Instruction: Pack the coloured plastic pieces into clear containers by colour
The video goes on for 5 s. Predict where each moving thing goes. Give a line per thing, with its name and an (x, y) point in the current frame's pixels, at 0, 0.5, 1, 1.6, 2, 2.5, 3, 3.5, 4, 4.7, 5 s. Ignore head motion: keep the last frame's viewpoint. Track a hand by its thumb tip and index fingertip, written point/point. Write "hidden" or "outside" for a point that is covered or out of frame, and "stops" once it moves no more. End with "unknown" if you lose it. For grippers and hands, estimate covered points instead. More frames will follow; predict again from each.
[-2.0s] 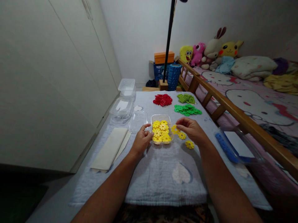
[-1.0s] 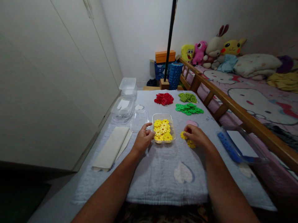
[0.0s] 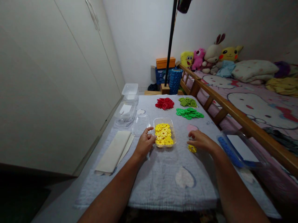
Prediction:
yellow flower-shaped plastic piece: (192, 148) (192, 149) (190, 140) (168, 131) hidden hidden hidden hidden hidden hidden hidden
plain clear plastic lid: (141, 125) (141, 125) (141, 125) (141, 125) (141, 125) (141, 125) (142, 124) (142, 123) (144, 120) (147, 114) (162, 119)
left hand: (158, 136)/(154, 129) (158, 136)/(155, 129) (157, 136)/(154, 129) (158, 136)/(154, 130) (158, 135)/(154, 129) (148, 132)/(147, 126) (148, 136)/(149, 132) (148, 134)/(148, 133) (146, 129)/(148, 131) (134, 122)/(135, 125) (147, 127)/(146, 129)
right hand: (188, 142)/(189, 139) (190, 146)/(190, 144) (186, 138)/(190, 138) (170, 129)/(168, 129) (170, 125)/(167, 121) (178, 127)/(176, 126) (176, 129)/(175, 130) (177, 129)/(175, 130) (177, 129)/(175, 129) (179, 125)/(178, 125) (176, 126)/(172, 127)

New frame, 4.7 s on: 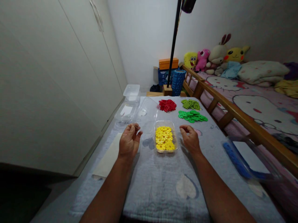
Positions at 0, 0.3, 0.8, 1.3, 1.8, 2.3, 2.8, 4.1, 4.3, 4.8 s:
plain clear plastic lid: (147, 118) (163, 123) (165, 128) (165, 134) (166, 135) (165, 135) (165, 134) (165, 131) stops
left hand: (134, 125)/(135, 127) (148, 131)/(146, 133) (155, 136)/(151, 144) (158, 142)/(150, 149) (160, 143)/(152, 149) (159, 144)/(153, 149) (160, 143)/(153, 148) (162, 140)/(155, 147) stops
right hand: (181, 128)/(180, 128) (178, 130)/(174, 131) (175, 131)/(177, 137) (176, 134)/(178, 139) (176, 135)/(178, 139) (175, 136)/(175, 126) stops

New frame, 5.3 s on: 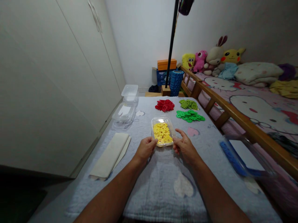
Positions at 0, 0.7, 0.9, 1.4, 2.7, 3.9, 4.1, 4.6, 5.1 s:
clear container of yellow pieces: (162, 133) (162, 133) (162, 133) (162, 133) (163, 133) (164, 133) (162, 132) (174, 133) (180, 133)
plain clear plastic lid: (162, 130) (162, 130) (162, 130) (162, 130) (164, 130) (164, 131) (162, 129) (175, 131) (180, 131)
left hand: (159, 140)/(153, 146) (159, 140)/(153, 146) (159, 140)/(154, 146) (159, 140)/(154, 146) (158, 136)/(156, 145) (155, 134)/(154, 142) (151, 132)/(150, 139) (152, 135)/(149, 140) (153, 136)/(150, 141)
right hand: (172, 137)/(174, 130) (173, 134)/(173, 133) (173, 133)/(173, 133) (173, 134)/(173, 132) (174, 134)/(174, 133) (164, 138)/(170, 127) (155, 141)/(163, 127) (173, 141)/(176, 129) (175, 136)/(183, 121)

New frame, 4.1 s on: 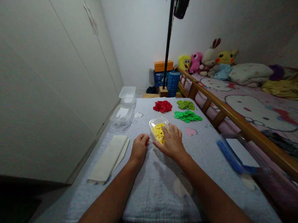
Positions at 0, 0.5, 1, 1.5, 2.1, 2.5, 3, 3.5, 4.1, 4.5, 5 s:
clear container of yellow pieces: (161, 133) (173, 134) (178, 133) (180, 135) (164, 137) (164, 137) (161, 139) (156, 139) (156, 139) (158, 140) (163, 142)
plain clear plastic lid: (161, 130) (174, 131) (179, 131) (181, 133) (164, 135) (165, 135) (162, 137) (156, 137) (156, 137) (159, 138) (163, 139)
pile of bright green plastic pieces: (188, 116) (188, 116) (188, 116) (188, 116) (186, 116) (184, 116) (178, 119) (172, 126) stops
left hand: (150, 133)/(149, 140) (151, 135)/(148, 141) (152, 136)/(149, 142) (158, 140)/(155, 143) (152, 136)/(148, 133) (158, 137)/(150, 133) (155, 138)/(149, 133) (148, 135)/(144, 132) (148, 135)/(145, 133) (150, 136)/(145, 135) (154, 141)/(150, 139)
right hand: (154, 142)/(162, 128) (172, 142)/(175, 129) (173, 136)/(182, 122) (180, 126)/(182, 123) (188, 113)/(192, 111) (183, 111)/(188, 110) (178, 119)/(180, 116) (178, 116)/(179, 115) (172, 115)/(170, 114) (171, 118)/(169, 116) (156, 155)/(164, 132)

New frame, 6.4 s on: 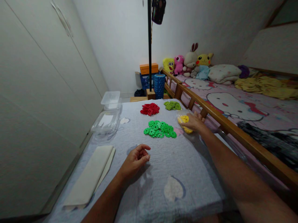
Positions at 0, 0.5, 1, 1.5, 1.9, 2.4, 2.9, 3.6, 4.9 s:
clear container of yellow pieces: (186, 123) (187, 123) (196, 123) (198, 124) (199, 124) stops
plain clear plastic lid: (187, 121) (188, 120) (197, 120) (199, 122) (200, 122) (200, 123) stops
lidded clear container of blue pieces: (220, 149) (220, 149) (220, 149) (220, 149) (220, 149) (220, 149) (220, 149) (229, 154) (226, 156)
right hand: (179, 123)/(187, 116) (183, 122)/(186, 121) (190, 121)/(194, 121) (192, 123)/(196, 124) (194, 123)/(197, 124) (193, 125)/(197, 126) (204, 131)/(207, 129) (209, 143)/(209, 135) (203, 131)/(200, 131)

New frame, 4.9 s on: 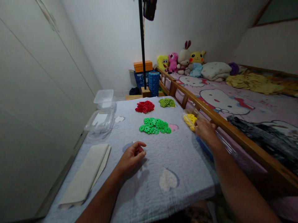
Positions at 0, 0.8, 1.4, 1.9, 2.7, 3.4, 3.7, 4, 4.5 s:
empty clear plastic container: (100, 126) (100, 126) (100, 126) (99, 127) (115, 132) (118, 130) (129, 142) (133, 147) (135, 148)
clear lid with white label: (100, 120) (100, 120) (100, 120) (100, 119) (115, 125) (98, 128) (97, 127) (101, 124) (117, 125)
left hand: (147, 152)/(146, 148) (145, 152)/(146, 151) (145, 157)/(145, 151) (110, 128)/(105, 122) (123, 130)/(121, 129) (106, 132)/(109, 132) (103, 133)/(104, 134) (108, 131)/(107, 132) (114, 130)/(108, 127)
right hand: (195, 126)/(193, 126) (153, 130)/(158, 122) (155, 128)/(158, 122) (156, 128)/(158, 122) (154, 128)/(154, 122) (130, 133)/(127, 130) (142, 144)/(139, 143) (147, 150)/(145, 149) (148, 147)/(146, 147)

